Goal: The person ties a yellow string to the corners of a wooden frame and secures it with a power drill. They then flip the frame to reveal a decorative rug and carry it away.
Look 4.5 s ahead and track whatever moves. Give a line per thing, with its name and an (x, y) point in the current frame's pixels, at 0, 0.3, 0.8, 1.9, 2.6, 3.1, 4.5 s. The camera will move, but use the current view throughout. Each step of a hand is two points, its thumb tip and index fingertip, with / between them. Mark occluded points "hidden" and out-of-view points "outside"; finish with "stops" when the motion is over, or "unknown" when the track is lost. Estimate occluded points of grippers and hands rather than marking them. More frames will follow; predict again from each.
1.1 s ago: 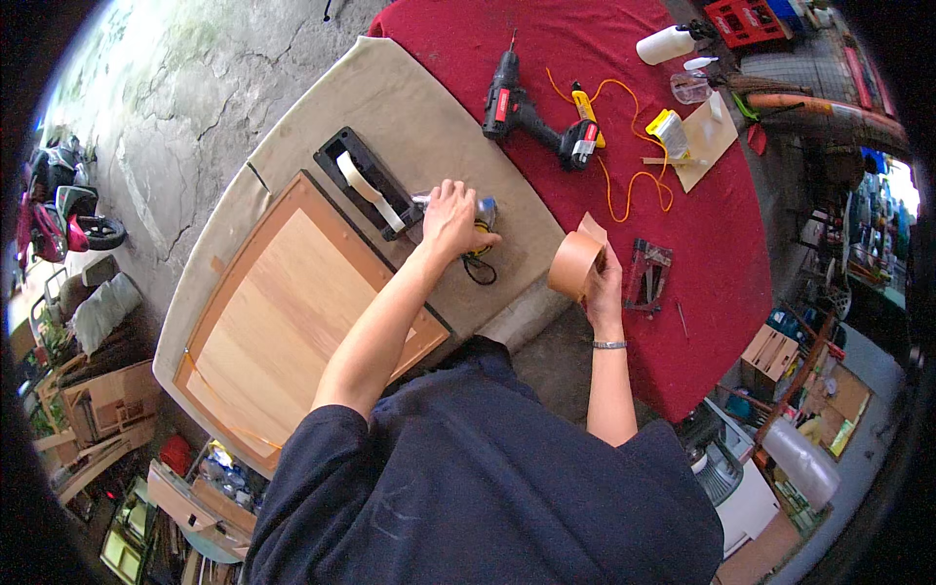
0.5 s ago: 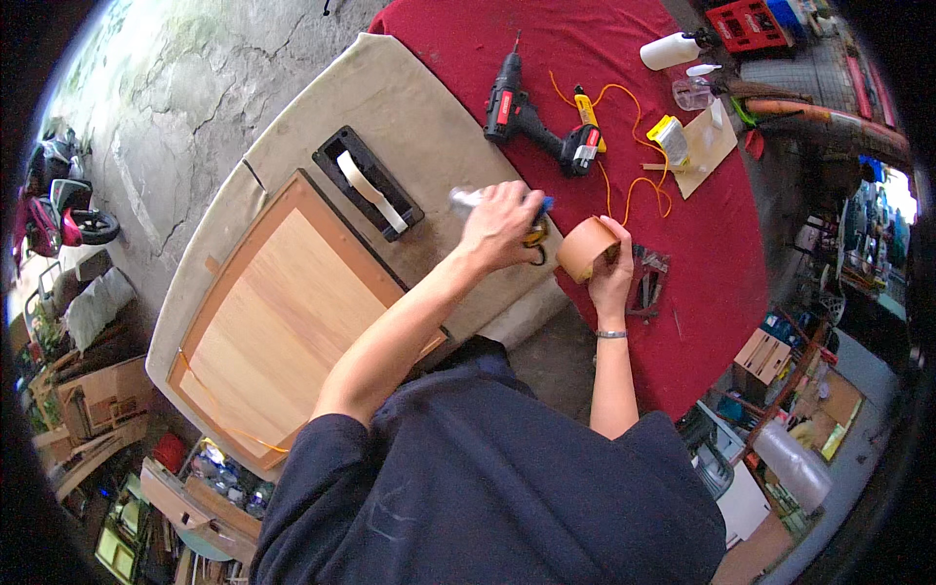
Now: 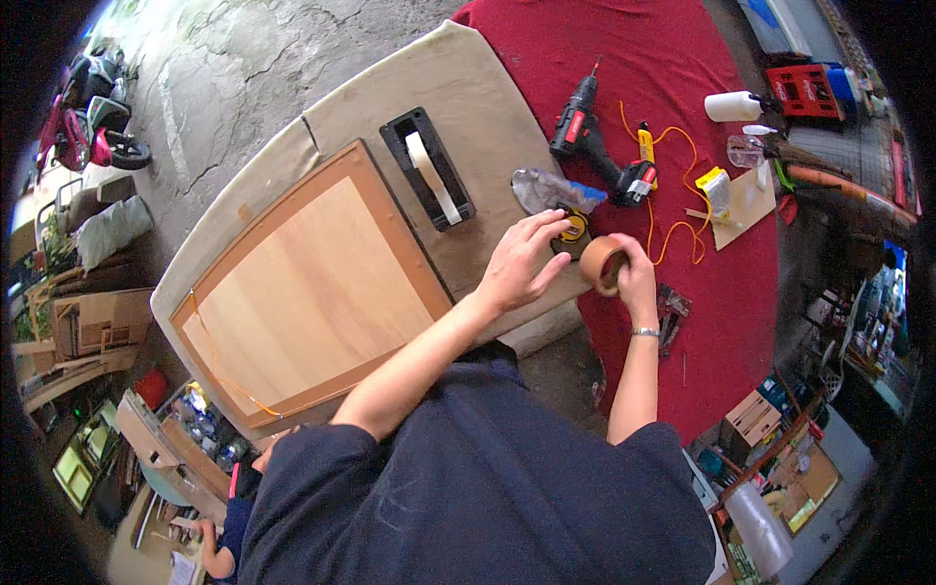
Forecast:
brown tape roll: (604, 265) (578, 271) (633, 223) (633, 223) hidden hidden hidden
framed floral rug with wooden backing: (307, 292) (307, 292) (307, 292) (307, 292) (307, 292) (307, 292) (345, 41)
left hand: (568, 260)/(571, 219) (558, 317)/(559, 280) (419, 323)/(421, 319) (323, 432)/(324, 424) (457, 457)/(467, 455) (355, 456)/(362, 449) (318, 325)/(351, 297)
right hand: (623, 261)/(615, 236) (606, 261)/(598, 240) (499, 242)/(544, 209) (344, 269)/(355, 262) (187, 338)/(208, 324) (160, 378)/(183, 374) (426, 582)/(428, 463)

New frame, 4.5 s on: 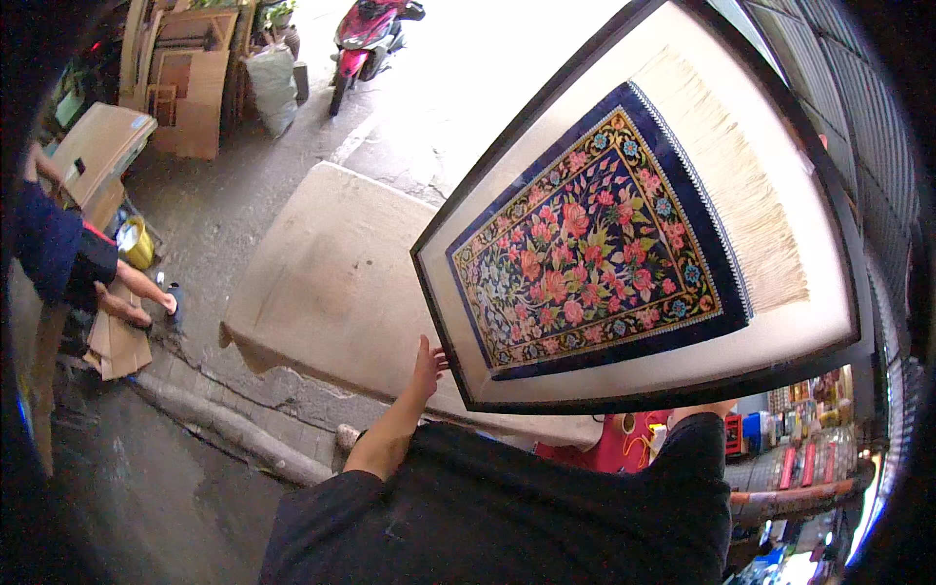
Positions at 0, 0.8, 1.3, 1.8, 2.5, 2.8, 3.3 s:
framed floral rug with wooden backing: (585, 249) (476, 231) (413, 275) (358, 307) (348, 335) (359, 359) (354, 414)
left hand: (424, 335)/(447, 349) (334, 398)/(360, 370) (347, 551)/(347, 503) (422, 525)/(401, 489) (453, 477)/(426, 450) (443, 465)/(412, 441) (378, 518)/(354, 493)
right hand: (707, 312)/(683, 318) (658, 279)/(641, 284) (621, 257)/(607, 262) (581, 198)/(565, 201) (570, 116)/(529, 114) (696, 194)/(642, 206) (541, 454)/(486, 478)

